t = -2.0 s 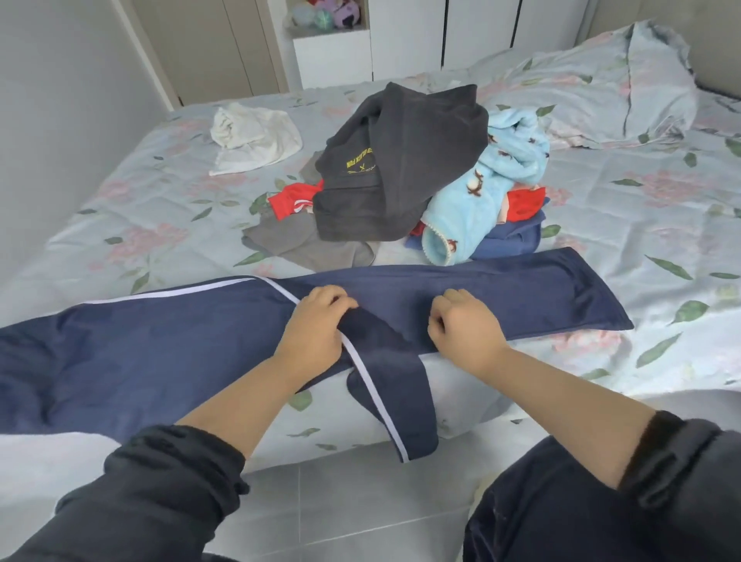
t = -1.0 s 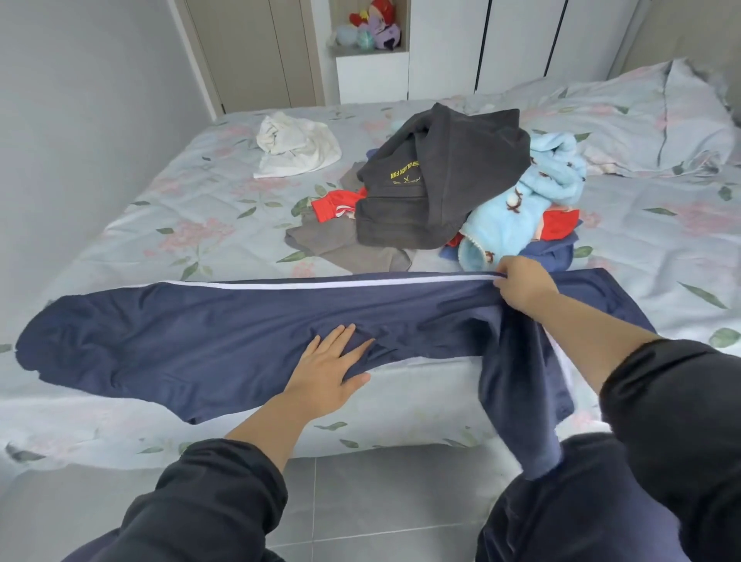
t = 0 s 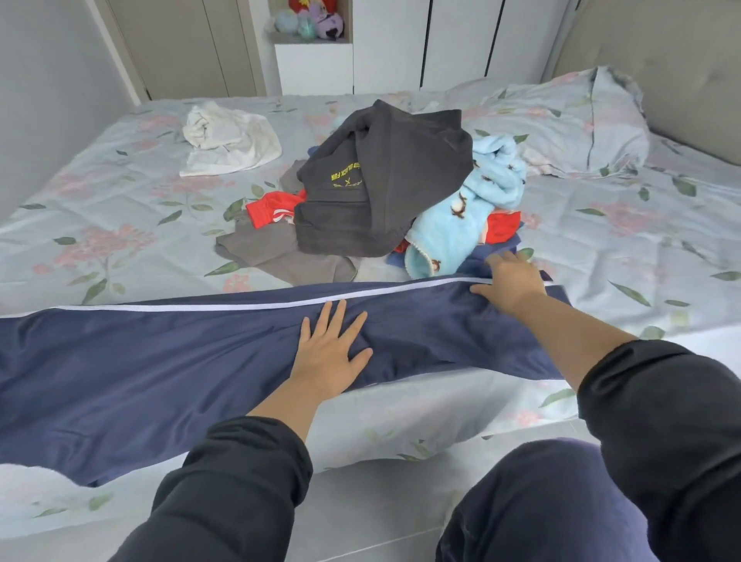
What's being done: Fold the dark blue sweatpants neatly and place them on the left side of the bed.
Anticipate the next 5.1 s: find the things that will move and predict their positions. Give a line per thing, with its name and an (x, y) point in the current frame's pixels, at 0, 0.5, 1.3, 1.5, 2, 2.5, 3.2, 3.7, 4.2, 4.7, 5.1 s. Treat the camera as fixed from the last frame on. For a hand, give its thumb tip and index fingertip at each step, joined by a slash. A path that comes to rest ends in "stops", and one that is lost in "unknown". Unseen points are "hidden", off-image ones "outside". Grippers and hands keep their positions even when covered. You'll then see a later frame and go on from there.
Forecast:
left hand: (366, 345)/(362, 308) (365, 344)/(362, 308) (365, 343)/(375, 311) (364, 343)/(375, 312) (365, 342)/(372, 308) (360, 336)/(360, 303) (303, 296)/(300, 299) (365, 343)/(367, 324) (380, 342)/(376, 309) (358, 337)/(350, 308) (192, 344)/(185, 318)
right hand: (474, 283)/(489, 266) (537, 297)/(559, 291) (529, 286)/(522, 284) (518, 262)/(513, 264) (493, 302)/(504, 290) (415, 225)/(416, 227) (404, 279)/(408, 281) (385, 332)/(393, 325) (408, 345)/(400, 313) (416, 309)/(429, 286) (291, 331)/(299, 302)

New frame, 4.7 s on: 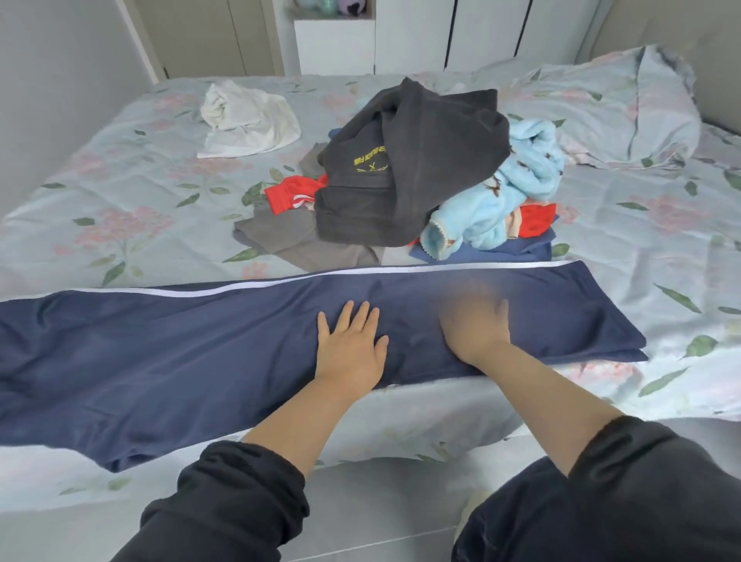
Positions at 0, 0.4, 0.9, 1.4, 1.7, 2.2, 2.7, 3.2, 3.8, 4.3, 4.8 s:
dark blue sweatpants with white stripes: (295, 336) (287, 348) (284, 349) (290, 337) (300, 334) (295, 342) (294, 337) (305, 338) (239, 343) (247, 349) (297, 345)
left hand: (382, 333)/(374, 302) (212, 331)/(205, 305) (172, 295)/(175, 293) (252, 305)/(233, 272) (299, 345)/(293, 311) (289, 339)/(290, 310) (303, 353)/(298, 313) (276, 364)/(275, 325) outside outside (166, 393)/(176, 380)
right hand: (443, 306)/(458, 281) (312, 323)/(321, 293) (318, 323)/(325, 291) (316, 325)/(322, 292) (317, 331)/(317, 297) (347, 381)/(337, 367) (386, 344)/(374, 320) (390, 327)/(401, 295) (179, 369)/(202, 326) (187, 355)/(204, 324) (294, 294)/(292, 309)

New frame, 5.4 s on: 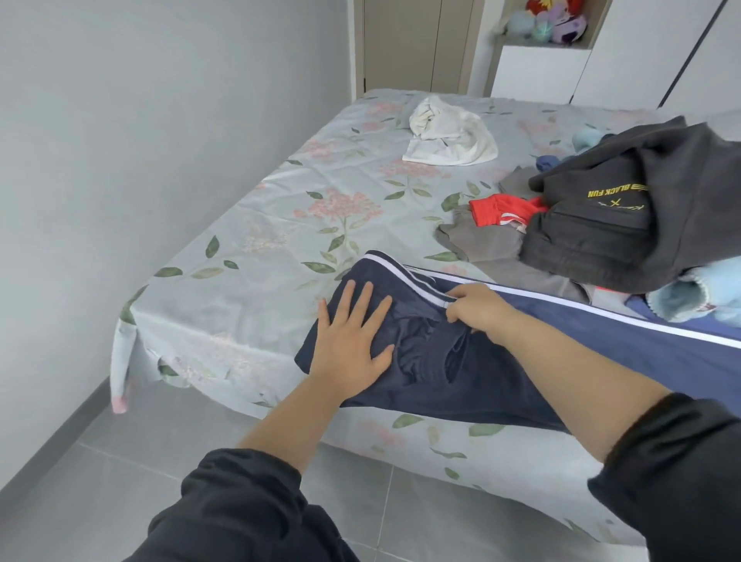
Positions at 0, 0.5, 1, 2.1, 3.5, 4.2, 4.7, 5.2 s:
dark blue sweatpants with white stripes: (509, 365) (491, 359) (475, 354) (524, 364) (680, 378) (639, 371) (613, 375) (471, 346)
left hand: (392, 342)/(385, 299) (403, 342)/(390, 299) (402, 344)/(394, 304) (381, 324)/(374, 293) (620, 266)/(604, 234) (627, 303)/(618, 277) (526, 321)/(493, 321) (369, 304)/(351, 299)
right hand: (447, 317)/(437, 304) (400, 270)/(414, 272) (415, 241)/(427, 269) (443, 329)/(457, 298) (642, 326)/(585, 330) (652, 302)/(599, 314) (627, 350)/(619, 359) (468, 329)/(480, 290)

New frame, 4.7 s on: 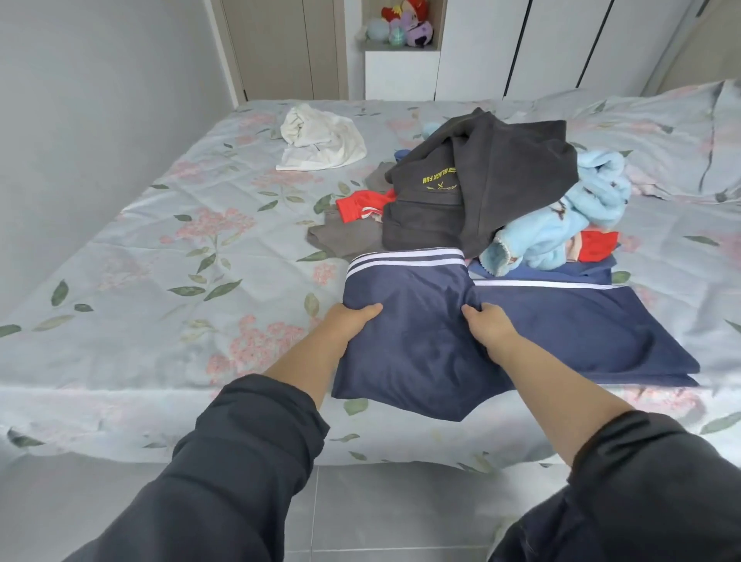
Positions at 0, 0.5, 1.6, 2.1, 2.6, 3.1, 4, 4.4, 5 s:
dark blue sweatpants with white stripes: (457, 330) (337, 334) (442, 320) (399, 316) (431, 323) (434, 328) (351, 310) stops
left hand: (380, 300)/(360, 307) (234, 317)/(221, 316) (417, 263)/(419, 254) (339, 296)/(335, 304) (396, 305)/(388, 311) (392, 321)/(375, 316) (271, 317)/(263, 314) (303, 304)/(295, 317) (322, 306)/(301, 332)
right hand: (464, 306)/(464, 316) (327, 319)/(334, 282) (499, 272)/(475, 300) (437, 312)/(425, 311) (502, 318)/(501, 318) (464, 310)/(475, 317) (349, 355)/(358, 348) (395, 306)/(397, 313) (405, 289)/(407, 297)

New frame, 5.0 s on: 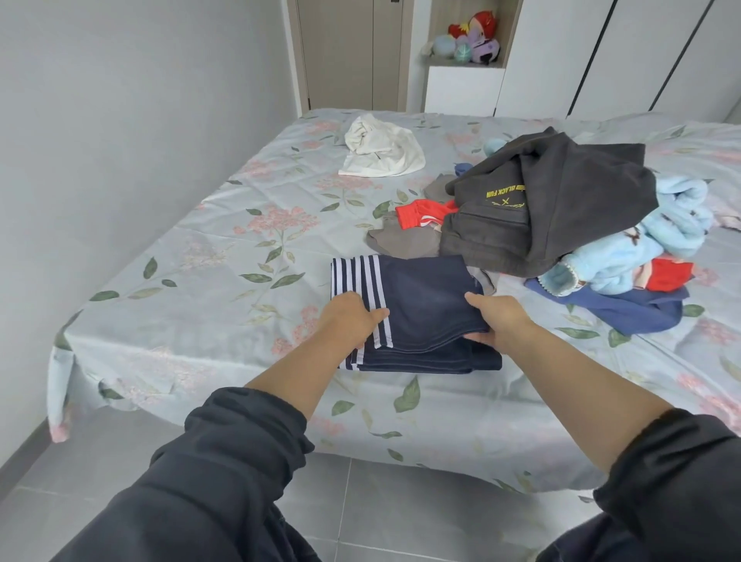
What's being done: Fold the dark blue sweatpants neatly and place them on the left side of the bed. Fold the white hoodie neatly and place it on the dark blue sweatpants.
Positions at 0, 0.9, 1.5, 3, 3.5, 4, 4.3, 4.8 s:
dark blue sweatpants with white stripes: (413, 313) (413, 315) (412, 315) (383, 306) (170, 227) (180, 292) stops
left hand: (383, 304)/(361, 326) (374, 309)/(363, 318) (371, 319)/(352, 275) (350, 290)/(342, 290) (176, 244)/(184, 221) (205, 325)/(211, 302) (205, 308)/(208, 288) (270, 293)/(257, 267)
right hand: (464, 296)/(465, 305) (453, 317)/(454, 320) (462, 331)/(470, 319) (400, 300)/(409, 278) (290, 278)/(303, 252) (298, 333)/(307, 306) stops

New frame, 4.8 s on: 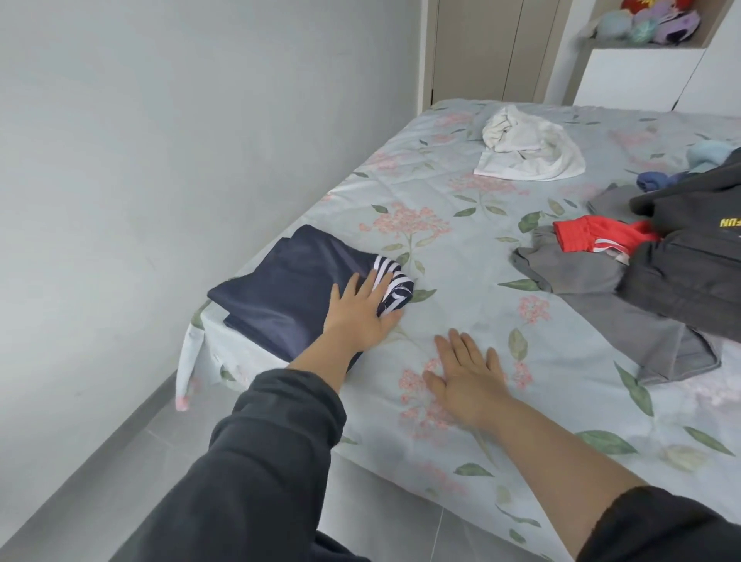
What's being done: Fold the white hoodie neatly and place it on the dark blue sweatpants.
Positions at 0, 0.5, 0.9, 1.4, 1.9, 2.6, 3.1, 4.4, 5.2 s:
dark blue sweatpants with white stripes: (307, 292) (315, 275) stops
white hoodie: (528, 146) (528, 146) (528, 146) (528, 146) (528, 146) (528, 146) (528, 146) (527, 110) outside
left hand: (398, 309)/(386, 274) (437, 278)/(437, 238) (409, 149)/(408, 99) outside outside outside outside (494, 97)/(530, 100) outside
right hand: (427, 367)/(438, 332) (449, 308)/(457, 278) (464, 165)/(471, 130) outside outside outside outside (512, 87)/(516, 78) outside

